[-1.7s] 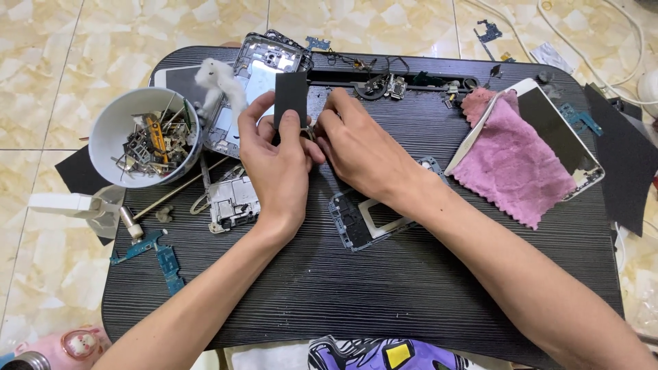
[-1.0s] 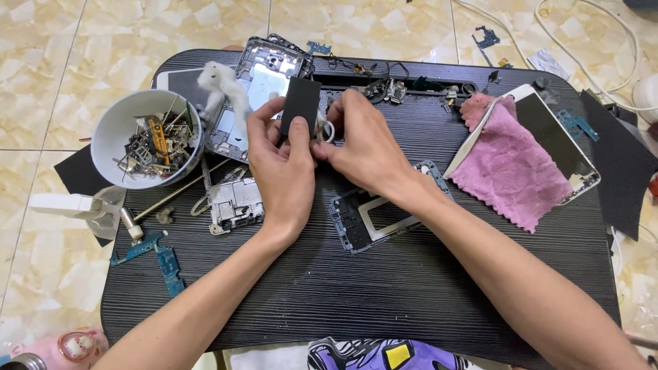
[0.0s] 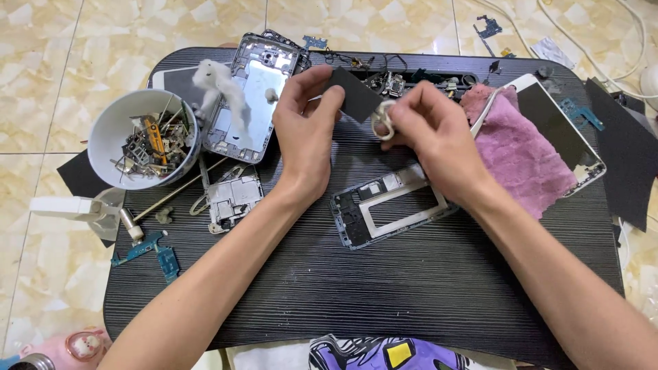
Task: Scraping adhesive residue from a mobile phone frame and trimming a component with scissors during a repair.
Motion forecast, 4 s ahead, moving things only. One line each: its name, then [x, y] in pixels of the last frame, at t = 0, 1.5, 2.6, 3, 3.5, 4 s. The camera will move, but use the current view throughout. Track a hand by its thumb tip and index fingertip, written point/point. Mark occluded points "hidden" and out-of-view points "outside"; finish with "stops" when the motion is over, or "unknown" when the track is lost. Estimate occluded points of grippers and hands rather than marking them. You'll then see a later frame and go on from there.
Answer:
small white-handled scissors: [381, 116] [378, 125] [373, 133] stops
black rectangular sheet: [353, 95] [356, 55] [349, 55] [356, 60] stops
phone mid-frame with rectangular opening: [394, 205] [388, 219] stops
left hand: [338, 88]/[331, 71] [350, 59]/[338, 35] [337, 58]/[331, 39] [345, 64]/[329, 30] [343, 67]/[332, 36] [342, 68]/[329, 36]
right hand: [388, 109]/[392, 118] [386, 144]/[373, 131] [376, 151]/[366, 145] stops

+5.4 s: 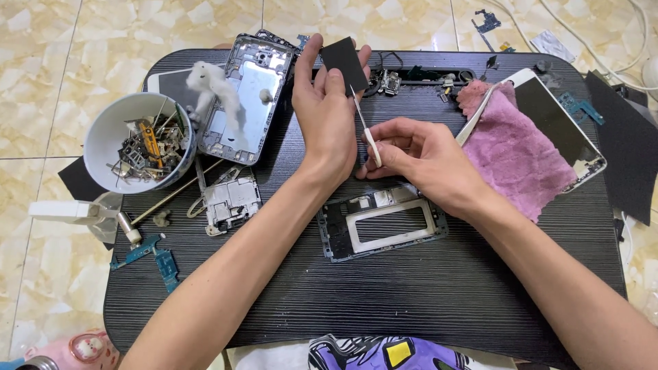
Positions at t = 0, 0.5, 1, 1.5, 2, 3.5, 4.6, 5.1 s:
small white-handled scissors: [366, 131] [367, 129] [367, 126] [367, 126] [370, 124] [400, 119] [393, 119] [391, 118]
black rectangular sheet: [343, 66] [347, 68] [351, 72] [353, 73] [356, 75] [361, 67] [368, 69] [368, 69]
left hand: [333, 73]/[317, 39] [337, 77]/[324, 42] [341, 79]/[330, 46] [343, 79]/[332, 47] [345, 79]/[334, 48] [351, 75]/[342, 49] [360, 74]/[351, 60] [361, 74]/[352, 60]
right hand: [369, 149]/[359, 145] [368, 146]/[360, 141] [370, 145]/[360, 138] [369, 145]/[359, 139] [372, 141]/[363, 137] [415, 134]/[397, 136] [397, 133]/[385, 133] [396, 131]/[384, 133]

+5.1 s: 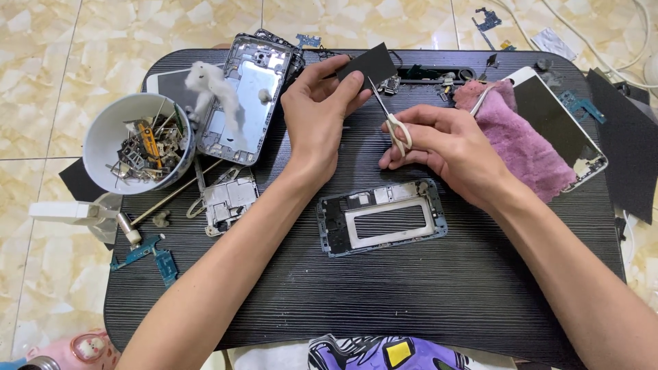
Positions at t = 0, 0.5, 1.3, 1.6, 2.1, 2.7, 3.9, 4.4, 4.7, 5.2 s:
small white-handled scissors: [390, 117] [388, 120] [388, 119] [389, 118] [389, 117] [388, 117] [369, 86] [339, 91] [336, 93] [331, 93]
black rectangular sheet: [367, 68] [366, 69] [369, 73] [370, 71] [373, 71] [371, 69] [322, 74] [310, 82] stops
small black piece with yellow backing: hidden hidden hidden hidden hidden hidden [344, 108] [333, 102] [330, 110] [325, 123]
left hand: [360, 73]/[351, 59] [359, 74]/[351, 60] [363, 79]/[356, 65] [363, 76]/[356, 63] [366, 77]/[358, 65] [364, 76]/[357, 63] [327, 93]/[321, 100] [317, 90]/[314, 94] [332, 99]/[310, 95] [323, 126]/[310, 120]
right hand: [395, 131]/[383, 132] [389, 138]/[383, 134] [390, 137]/[382, 133] [392, 137]/[382, 133] [392, 136]/[382, 131] [391, 137]/[382, 132] [380, 99]/[376, 86] [355, 116]/[349, 90] [353, 116]/[342, 93] [354, 124]/[338, 102]

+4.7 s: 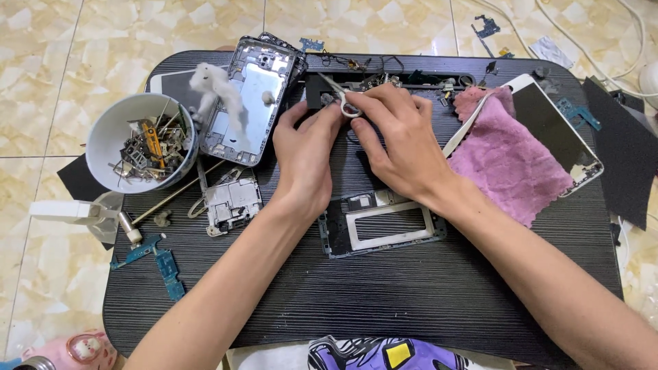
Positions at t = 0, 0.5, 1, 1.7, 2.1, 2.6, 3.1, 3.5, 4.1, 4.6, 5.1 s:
small white-handled scissors: [342, 97] [337, 97] [337, 98] [334, 112] stops
small black piece with yellow backing: [334, 114] [329, 126] [336, 113] [339, 105] [381, 95] [375, 101] [376, 103] [378, 96] [358, 146] [344, 140] hidden
left hand: [337, 103]/[313, 98] [327, 129]/[313, 123] [332, 114]/[319, 96] [335, 111]/[311, 91] [380, 104]/[361, 88] [372, 107]/[367, 92] [373, 106]/[367, 101] [366, 100]/[361, 93] [293, 82]/[323, 81] [281, 77]/[312, 79] [377, 111]/[366, 98]
right hand: [357, 120]/[346, 97] [357, 128]/[342, 106] [354, 125]/[347, 120] [355, 114]/[352, 114] [395, 97]/[391, 91] [384, 103]/[386, 92] [380, 107]/[383, 96] [384, 100]/[388, 92] [371, 145]/[371, 137] [357, 141]/[358, 135] [378, 111]/[387, 109]

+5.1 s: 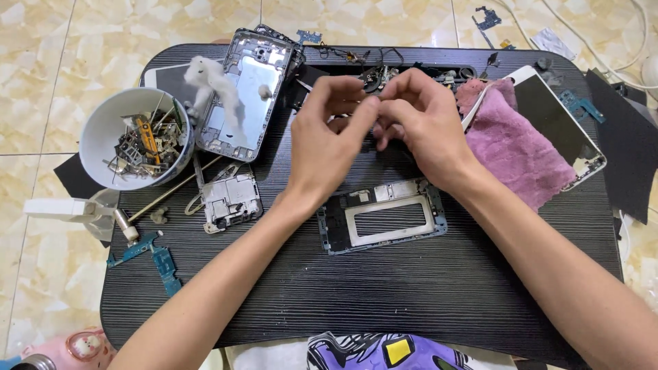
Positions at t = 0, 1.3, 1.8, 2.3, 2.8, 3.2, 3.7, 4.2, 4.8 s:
small black piece with yellow backing: hidden [361, 114] [378, 99] [373, 100] [377, 102] stops
left hand: [374, 104]/[363, 90] [314, 96]/[318, 90] [371, 105]/[375, 92] [365, 103]/[367, 89] [372, 109]/[374, 92] [380, 109]/[380, 95] [375, 108]/[379, 100] [373, 107]/[375, 99] [374, 100]/[377, 89]
right hand: [376, 104]/[385, 102] [375, 118]/[371, 110] [386, 103]/[386, 90] [383, 103]/[384, 87] [384, 107]/[388, 89] [386, 106]/[393, 98] [384, 108]/[387, 99] [384, 104]/[386, 96] [386, 101]/[384, 91]

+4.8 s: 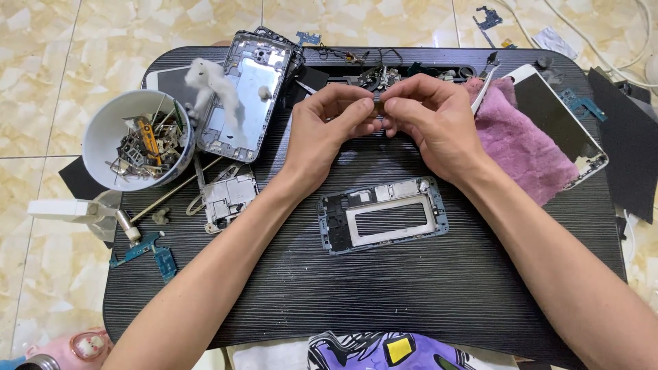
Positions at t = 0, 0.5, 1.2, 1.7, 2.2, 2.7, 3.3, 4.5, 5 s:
left hand: [373, 101]/[376, 90] [373, 105]/[375, 89] [372, 110]/[377, 93] [369, 109]/[372, 93] [371, 105]/[371, 94] [371, 105]/[374, 96] [374, 105]/[380, 98] [371, 112]/[382, 108] [376, 114]/[386, 112]

